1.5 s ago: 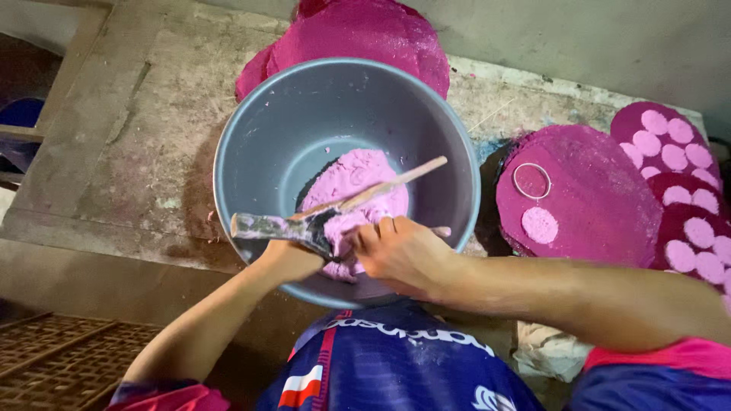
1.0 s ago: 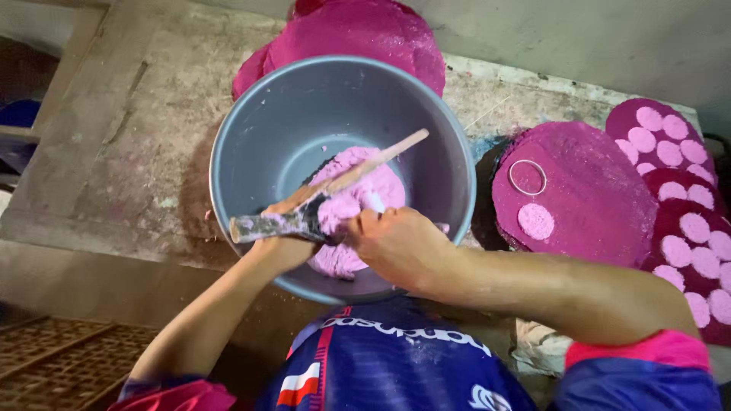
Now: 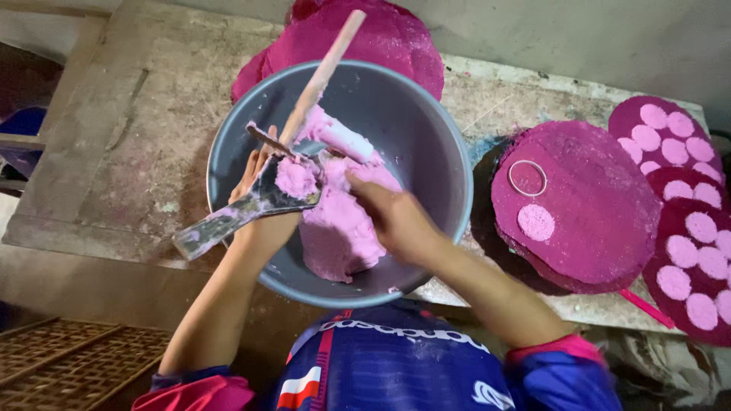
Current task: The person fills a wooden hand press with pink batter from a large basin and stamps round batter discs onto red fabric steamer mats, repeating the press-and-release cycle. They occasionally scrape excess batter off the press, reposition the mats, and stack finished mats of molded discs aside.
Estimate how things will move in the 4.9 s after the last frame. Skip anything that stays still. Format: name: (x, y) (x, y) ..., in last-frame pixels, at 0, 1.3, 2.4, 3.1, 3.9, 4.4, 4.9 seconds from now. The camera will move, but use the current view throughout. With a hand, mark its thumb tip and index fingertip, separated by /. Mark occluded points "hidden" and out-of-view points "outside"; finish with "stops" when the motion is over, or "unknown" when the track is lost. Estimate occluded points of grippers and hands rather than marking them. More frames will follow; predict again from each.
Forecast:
wooden hand press with brass nozzle: (286, 177) (464, 221) (703, 241) (706, 255) (613, 224) (568, 205) (582, 197)
white ring mold: (527, 178) (527, 178) (527, 178) (546, 225) (576, 212) stops
thin metal scraper knife: (272, 142) hidden (329, 255) stops
left hand: (296, 182)/(272, 144) (447, 260)/(449, 233) (500, 168)/(488, 162) (532, 261)/(546, 243) (556, 169)/(570, 153) (496, 150)/(509, 152) (515, 141)/(528, 147)
right hand: (362, 211)/(350, 180) (564, 217)/(538, 165) (675, 315)/(640, 262) (663, 315)/(648, 265) (672, 252)/(626, 277) (616, 225)/(611, 270) (623, 221)/(621, 251)

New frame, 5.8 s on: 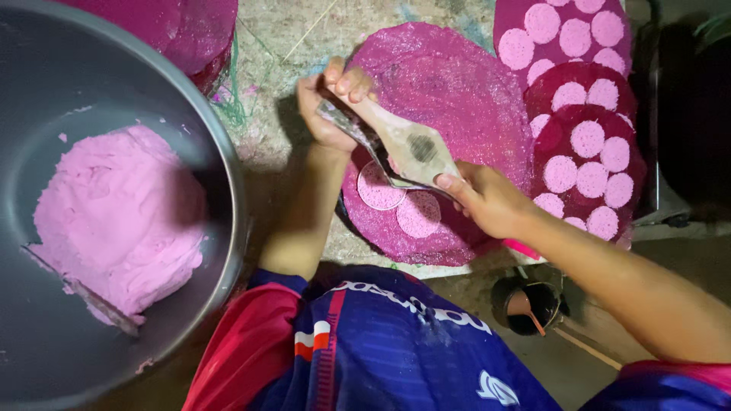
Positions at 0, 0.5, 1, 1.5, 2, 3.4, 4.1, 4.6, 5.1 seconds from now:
wooden hand press with brass nozzle: (402, 146) (475, 128) (494, 118) (409, 107) (401, 103) (410, 95) (521, 138) (542, 151) (538, 148)
white ring mold: (382, 185) (384, 184) (383, 131) (381, 133) (381, 133) (381, 133) (381, 133) (381, 132) (415, 89)
left hand: (312, 70)/(328, 79) (378, 213)/(375, 156) (385, 164)/(369, 85) (294, 27)/(327, 42) (308, 42)/(325, 60) (340, 78)/(355, 68) (364, 139)/(366, 137) (384, 149)/(366, 101) (424, 128)/(408, 50)
right hand: (441, 177)/(444, 195) (526, 184)/(465, 175) (541, 169)/(478, 166) (451, 118)/(456, 165) (438, 117)/(456, 143) (454, 137)/(440, 129) (536, 198)/(497, 175) (547, 207)/(510, 185) (530, 210)/(504, 193)

